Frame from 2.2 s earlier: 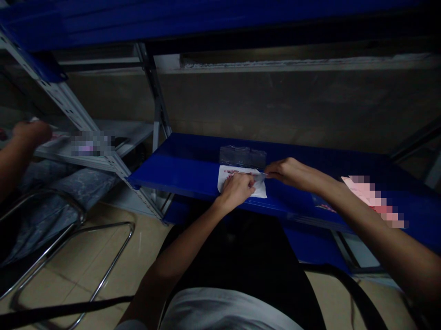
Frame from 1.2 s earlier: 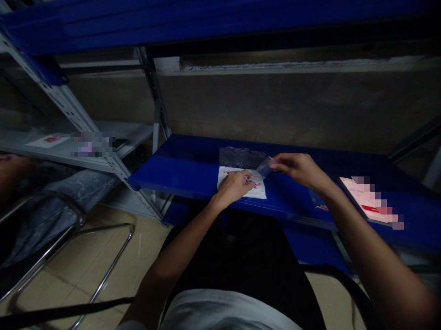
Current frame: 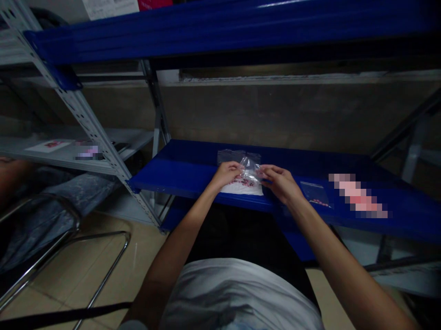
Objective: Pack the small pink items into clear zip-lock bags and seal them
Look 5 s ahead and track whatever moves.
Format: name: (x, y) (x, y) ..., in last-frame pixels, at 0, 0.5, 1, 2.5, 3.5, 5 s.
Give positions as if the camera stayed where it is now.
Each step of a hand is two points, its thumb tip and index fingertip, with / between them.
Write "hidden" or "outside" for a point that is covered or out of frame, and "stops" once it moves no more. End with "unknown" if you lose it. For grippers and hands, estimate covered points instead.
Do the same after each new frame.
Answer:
clear zip-lock bag: (250, 169) (243, 163) (229, 156) stops
clear zip-lock bag: (316, 194) (316, 194) (316, 194) (316, 192) (259, 165) (254, 169)
left hand: (242, 172)/(245, 170) (236, 170)/(233, 160) (220, 159)/(224, 156) (305, 186)/(307, 187) (254, 170)/(259, 166) (243, 167)/(246, 169)
right hand: (259, 172)/(260, 171) (247, 167)/(251, 161) (236, 159)/(231, 158) (316, 198)/(312, 195) (257, 165)/(262, 163) (255, 171)/(255, 173)

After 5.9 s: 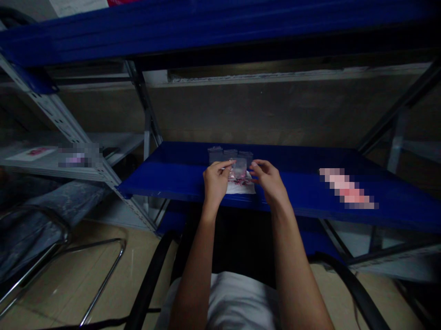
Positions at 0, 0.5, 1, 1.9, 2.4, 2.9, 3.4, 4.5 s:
clear zip-lock bag: (238, 170) (238, 173) (237, 172) (237, 161) (237, 161) (235, 161) (236, 159) (246, 153)
left hand: (230, 167)/(236, 162) (229, 171)/(235, 166) (227, 172)/(232, 167) (229, 170)/(231, 168) (229, 170)/(231, 170) (227, 166)/(231, 168) (230, 168)/(232, 168) (244, 159)/(239, 146)
right hand: (250, 163)/(251, 164) (243, 174)/(249, 172) (243, 176)/(249, 172) (244, 158)/(241, 160) (243, 161)/(237, 160) (241, 167)/(239, 162) (241, 163)/(241, 160) (249, 156)/(254, 150)

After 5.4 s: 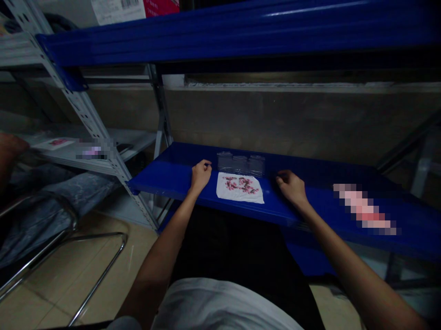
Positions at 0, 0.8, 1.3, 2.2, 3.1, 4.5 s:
clear zip-lock bag: (226, 161) (226, 161) (226, 161) (226, 162) (232, 162) (241, 172)
left hand: (209, 166)/(212, 164) (208, 171)/(211, 170) (208, 171)/(212, 170) (221, 160)/(219, 159) (231, 163)/(232, 160) (246, 183)/(244, 158)
right hand: (277, 177)/(277, 174) (279, 182)/(276, 181) (277, 183)/(274, 181) (237, 163)/(233, 155) (242, 165)/(242, 159) (249, 174)/(253, 178)

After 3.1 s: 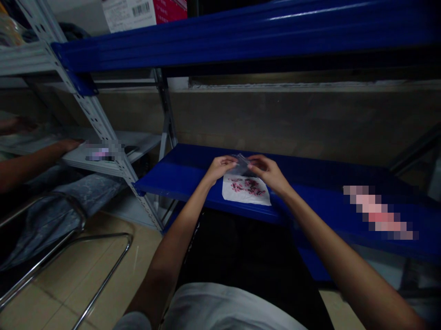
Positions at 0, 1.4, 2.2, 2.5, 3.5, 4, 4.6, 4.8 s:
clear zip-lock bag: (240, 165) (251, 173) (247, 179) (244, 178) (244, 180) (244, 180) (251, 183) (251, 184)
left hand: (237, 165)/(238, 162) (253, 185)/(250, 160) (253, 184)/(249, 169) (251, 185)/(245, 174) (251, 184)/(245, 174) (253, 187)/(246, 175) (259, 191)/(256, 182) (259, 192)/(256, 183)
right hand: (248, 167)/(248, 161) (256, 176)/(260, 180) (259, 181)/(260, 181) (260, 191)/(262, 192) (260, 191)/(260, 193) (261, 185)/(262, 189) (254, 181)/(255, 180) (252, 179)/(254, 179)

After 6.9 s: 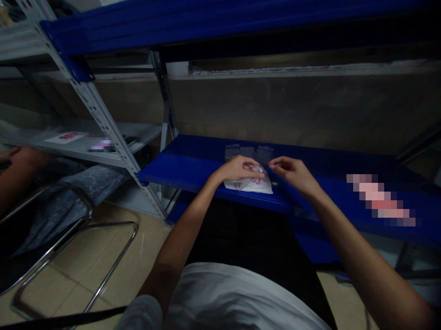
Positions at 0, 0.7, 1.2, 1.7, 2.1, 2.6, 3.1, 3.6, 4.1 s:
right hand: (268, 167)/(268, 168) (264, 167)/(265, 171) (271, 163)/(269, 169) (262, 183)/(260, 185) (270, 169)/(270, 170) (263, 166)/(265, 173) (259, 183)/(258, 185) (265, 168)/(264, 171) (260, 171)/(259, 174)

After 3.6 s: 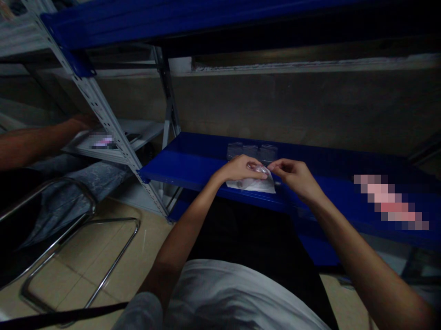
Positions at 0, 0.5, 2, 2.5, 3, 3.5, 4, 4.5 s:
left hand: (269, 178)/(266, 172) (271, 181)/(269, 176) (266, 181)/(267, 174) (264, 178)/(264, 166) (260, 161)/(257, 161) (261, 161)/(258, 163) (270, 165)/(267, 167) (271, 162)/(270, 163)
right hand: (269, 167)/(268, 169) (263, 170)/(263, 172) (262, 171)/(264, 179) (263, 171)/(265, 176) (272, 163)/(273, 159) (271, 162)/(274, 167) (268, 166)/(267, 169) (273, 163)/(273, 165)

